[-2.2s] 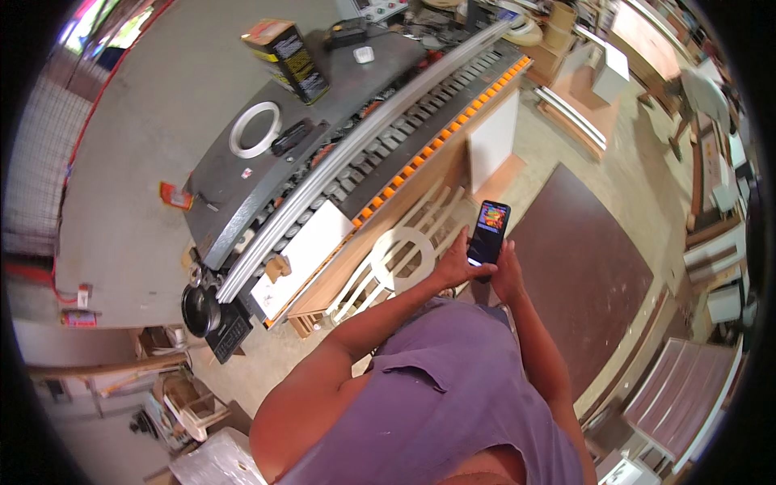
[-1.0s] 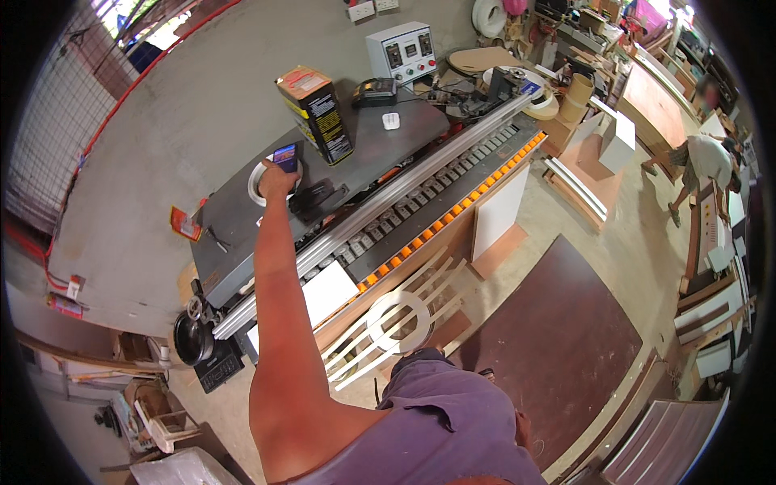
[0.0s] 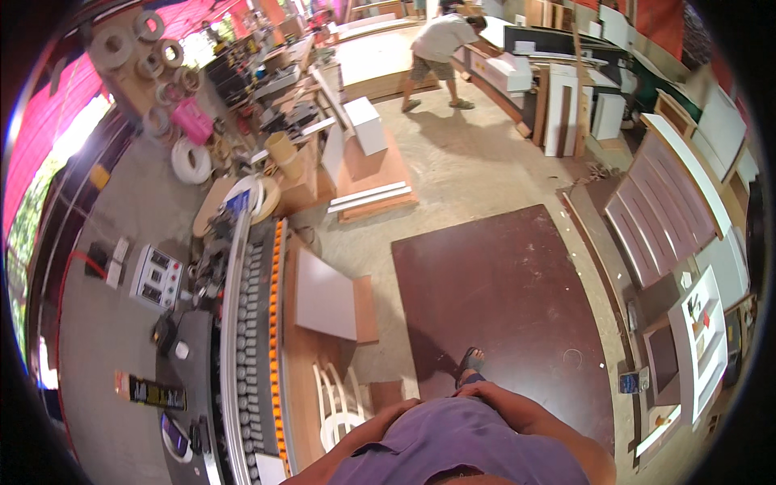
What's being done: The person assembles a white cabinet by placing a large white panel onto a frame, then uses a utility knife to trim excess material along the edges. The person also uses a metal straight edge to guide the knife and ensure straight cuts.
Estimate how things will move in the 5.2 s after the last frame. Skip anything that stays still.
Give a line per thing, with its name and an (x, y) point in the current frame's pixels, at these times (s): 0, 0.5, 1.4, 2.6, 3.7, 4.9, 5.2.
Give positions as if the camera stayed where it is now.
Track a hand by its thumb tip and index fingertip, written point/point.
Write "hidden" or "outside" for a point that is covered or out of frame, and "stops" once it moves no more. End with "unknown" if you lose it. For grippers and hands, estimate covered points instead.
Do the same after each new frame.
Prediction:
left hand: (423, 406)/(423, 398) (440, 326)/(430, 329) (514, 224)/(507, 229) (625, 162)/(621, 162) (684, 132)/(682, 134) stops
right hand: (455, 399)/(453, 399) (517, 348)/(515, 359) (554, 267)/(556, 271) (696, 164)/(700, 167) (682, 140)/(684, 144) stops

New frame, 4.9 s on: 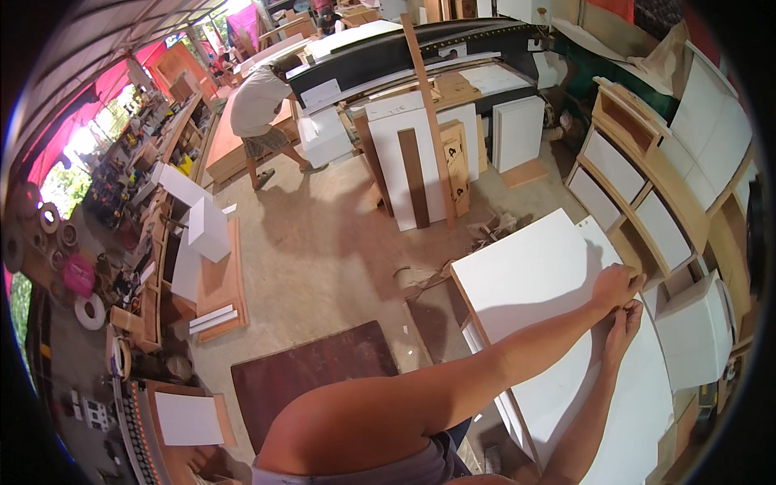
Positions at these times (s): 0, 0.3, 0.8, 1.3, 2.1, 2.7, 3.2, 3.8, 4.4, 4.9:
left hand: (640, 277)/(628, 285) (640, 277)/(627, 286) (641, 278)/(626, 287) (640, 279)/(628, 286) (638, 277)/(627, 284) (639, 277)/(627, 282) (640, 278)/(627, 285) (604, 274)/(590, 273) (568, 299)/(567, 253) (568, 297)/(564, 259)
right hand: (621, 311)/(623, 308) (621, 310)/(624, 309) (622, 307)/(625, 306) (623, 306)/(624, 308) (622, 303)/(623, 305) (622, 303)/(623, 302) (623, 304)/(625, 305) (632, 301)/(631, 308) (625, 299)/(641, 287) (589, 296)/(625, 269)

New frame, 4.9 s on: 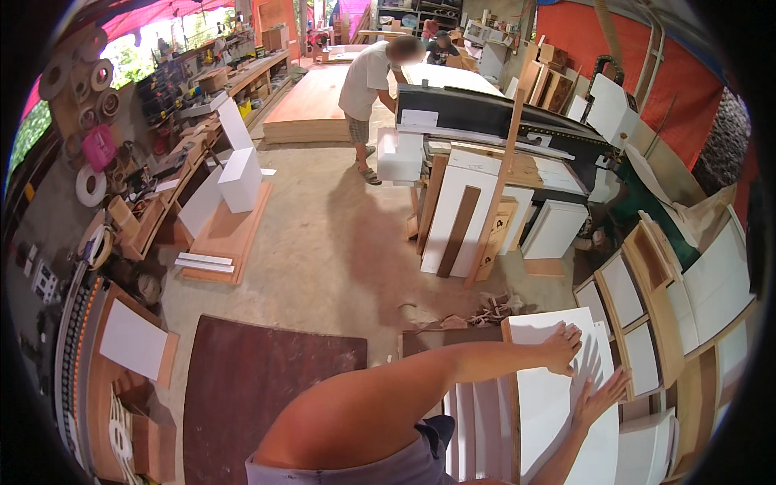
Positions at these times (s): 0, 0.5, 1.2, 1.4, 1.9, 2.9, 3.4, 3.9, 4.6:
left hand: (571, 373)/(578, 344) (585, 360)/(574, 362) (587, 356)/(571, 361) (574, 359)/(560, 362) (593, 381)/(580, 372) (555, 390)/(574, 363) (557, 384)/(573, 355) (561, 399)/(578, 368) (545, 416)/(560, 378)
right hand: (587, 376)/(618, 365) (577, 378)/(597, 369) (577, 381)/(598, 371) (575, 378)/(596, 368) (573, 383)/(597, 367) (579, 379)/(585, 379) (564, 452)/(593, 454) outside outside

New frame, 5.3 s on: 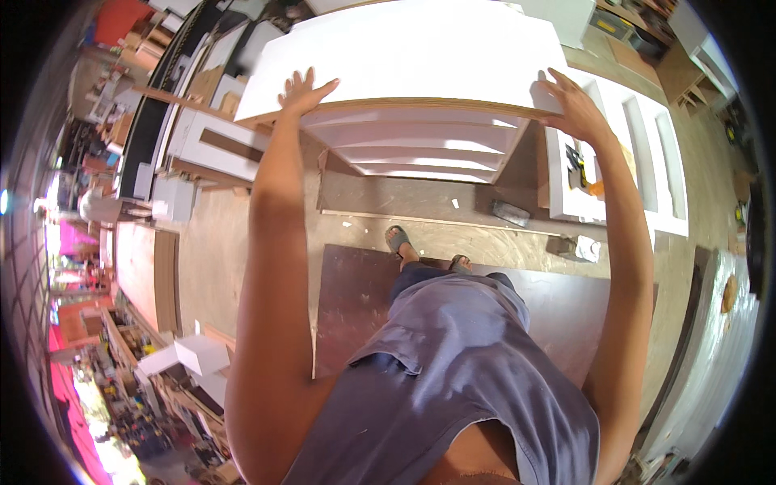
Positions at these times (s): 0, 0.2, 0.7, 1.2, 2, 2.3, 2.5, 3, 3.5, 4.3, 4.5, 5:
large white panel with notched corners: (412, 55) (412, 55) (412, 55) (407, 56) (400, 60) (399, 59) (397, 62) (392, 67) (389, 60) (371, 61) (367, 61) (364, 67)
left hand: (341, 85)/(309, 69) (342, 84)/(311, 68) (283, 114)/(278, 93) (253, 119)/(250, 109) (256, 97)/(248, 105) (256, 98)/(248, 105) (257, 96)/(248, 103) (260, 102)/(250, 111) (261, 97)/(252, 109) (242, 87)/(239, 103) (245, 92)/(243, 108) (244, 100)/(243, 105)
right hand: (550, 117)/(544, 80) (554, 122)/(545, 85) (555, 122)/(551, 82) (558, 107)/(564, 92) (556, 72)/(583, 105) (562, 72)/(589, 108) (566, 71)/(592, 110) (576, 86)/(592, 116) (593, 101)/(599, 108) (587, 89)/(595, 113) (586, 99)/(599, 125) (569, 93)/(585, 105)

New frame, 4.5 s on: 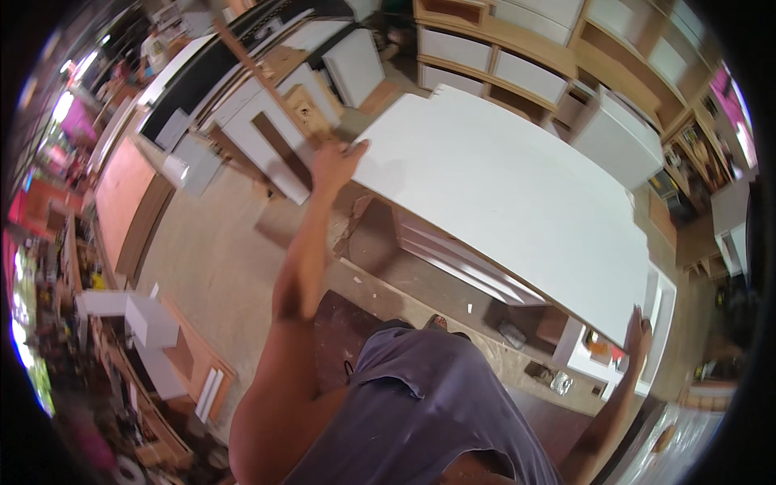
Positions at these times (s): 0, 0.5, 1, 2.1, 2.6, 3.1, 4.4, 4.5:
large white panel with notched corners: (509, 196) (505, 201) (516, 207) (504, 205) (552, 258) stops
left hand: (368, 144)/(349, 156) (354, 146)/(343, 144) (364, 162)/(359, 154) (349, 154)/(351, 160) (374, 439)/(371, 443) (383, 464)/(376, 450) outside outside
right hand: (639, 310)/(635, 328) (630, 297)/(632, 303) (626, 302)/(631, 301) (635, 287)/(649, 281) (407, 362)/(386, 339) outside outside outside

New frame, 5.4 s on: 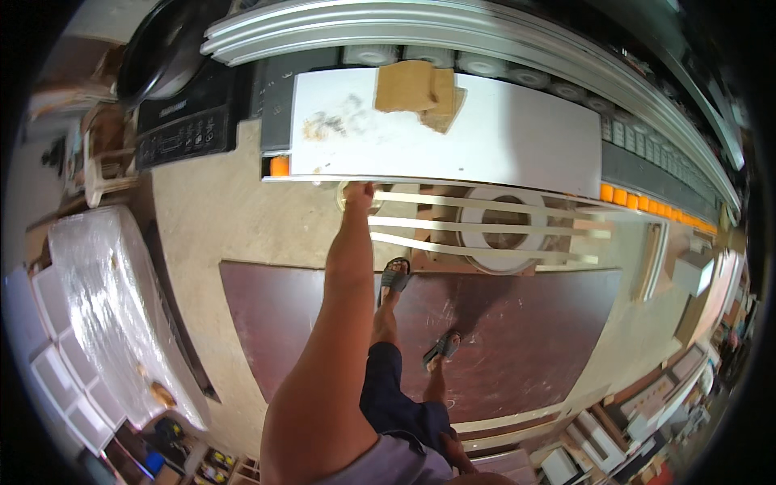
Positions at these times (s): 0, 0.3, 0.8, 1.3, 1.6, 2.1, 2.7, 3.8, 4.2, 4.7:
long white edge banding strip: (467, 200) (462, 195) (704, 340) hidden outside outside outside outside stops
left hand: (351, 174)/(353, 175) (342, 180)/(342, 182) (681, 375)/(704, 334) unknown
right hand: (439, 433)/(445, 427) (436, 431)/(446, 425) (421, 416)/(428, 412) (506, 478)/(512, 455) outside outside outside outside outside outside

